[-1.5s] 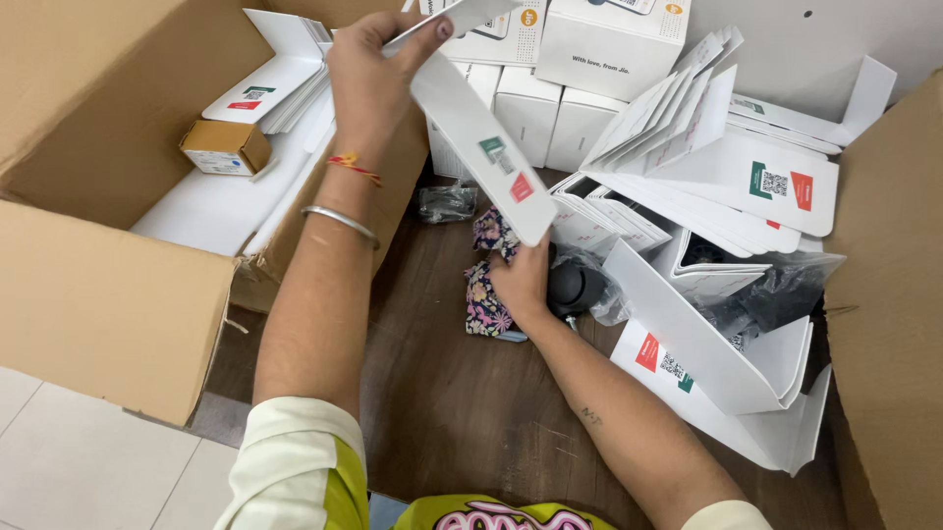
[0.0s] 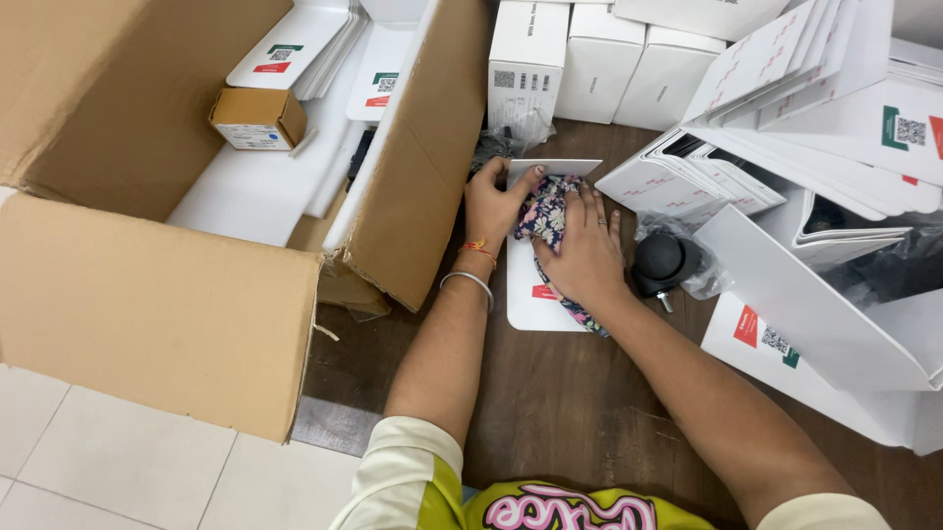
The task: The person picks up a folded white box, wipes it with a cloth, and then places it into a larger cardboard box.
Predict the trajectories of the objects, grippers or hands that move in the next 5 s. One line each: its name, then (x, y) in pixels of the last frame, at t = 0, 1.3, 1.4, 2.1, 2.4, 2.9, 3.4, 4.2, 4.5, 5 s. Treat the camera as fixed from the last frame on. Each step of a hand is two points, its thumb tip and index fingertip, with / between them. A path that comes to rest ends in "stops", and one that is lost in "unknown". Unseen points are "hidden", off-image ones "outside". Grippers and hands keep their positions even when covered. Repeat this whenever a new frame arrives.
white folded QR code stand: (542, 250) (542, 236) (563, 221) (546, 217) (548, 218) (561, 207) (553, 196) (547, 181) (546, 190) (573, 160)
floral cloth: (551, 224) (473, 359) (436, 433) (397, 365) (441, 360) (596, 351) (578, 301) (547, 237) (550, 282) (573, 266)
black caster wheel: (660, 261) (660, 261) (660, 261) (660, 261) (660, 261) (671, 293) (661, 290) stops
left hand: (538, 170)/(522, 173) (523, 148)/(490, 158) (516, 141)/(487, 158) (520, 141)/(494, 145) (512, 154)/(501, 148) (501, 166)/(497, 154) (504, 168)/(501, 157) (504, 166)/(507, 148) (505, 165)/(505, 148) (538, 145)/(526, 124)
right hand: (535, 242)/(572, 191) (527, 414)/(506, 369) (513, 465)/(481, 418) (445, 401)/(418, 361) (451, 360)/(443, 332) (598, 362)/(595, 320) (553, 285)/(576, 232) (519, 232)/(568, 192) (515, 274)/(566, 232) (572, 259)/(588, 204)

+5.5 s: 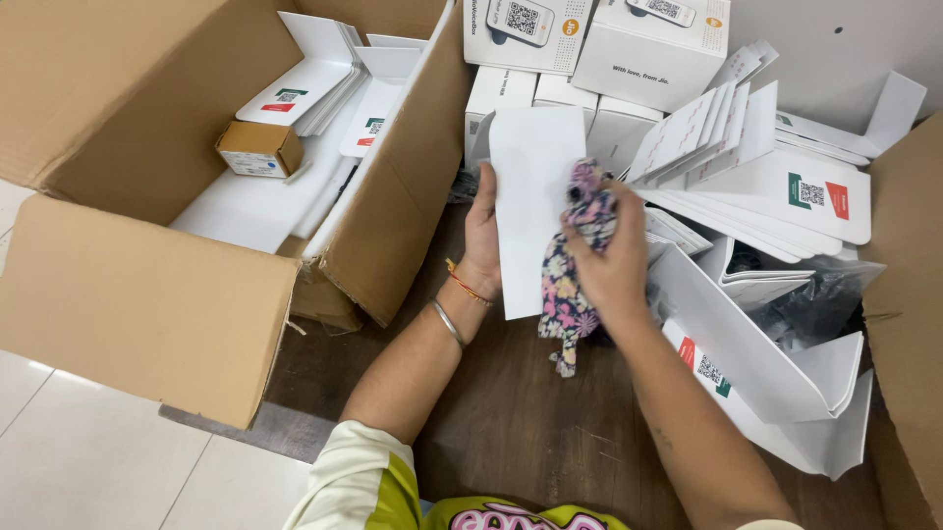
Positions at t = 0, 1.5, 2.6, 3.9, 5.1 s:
white folded QR code stand: (533, 206) (320, 21) (309, 86) stops
floral cloth: (575, 258) (486, 256) (482, 235) (544, 286) (524, 259)
left hand: (483, 165)/(554, 159) (366, 86)/(346, 24) (364, 175)/(369, 122) (591, 207)/(595, 179) (538, 194)/(536, 190)
right hand: (563, 230)/(602, 189) (455, 295)/(455, 252) (431, 271)/(435, 233) (480, 320)/(485, 276) (521, 266)/(564, 204)

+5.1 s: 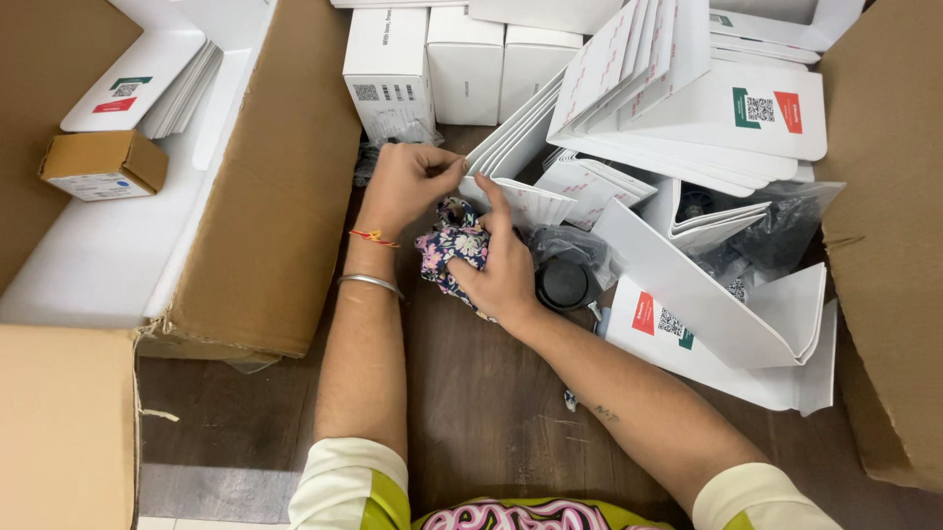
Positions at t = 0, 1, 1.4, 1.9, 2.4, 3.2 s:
floral cloth: (454, 250) (464, 249) (600, 247) (923, 144) (631, 151) (839, 132)
white folded QR code stand: (494, 165) (443, 163) (505, 118) (609, 103) (631, 25) (685, 222)
left hand: (459, 165)/(456, 159) (405, 121)/(447, 138) (371, 109)/(505, 61) (538, 90)/(662, 50) (549, 102)/(674, 70) (712, 171)/(742, 177)
right hand: (452, 258)/(488, 176) (482, 239)/(486, 214) (627, 181)/(601, 157) outside (569, 230)/(574, 154) (811, 165)/(883, 77)

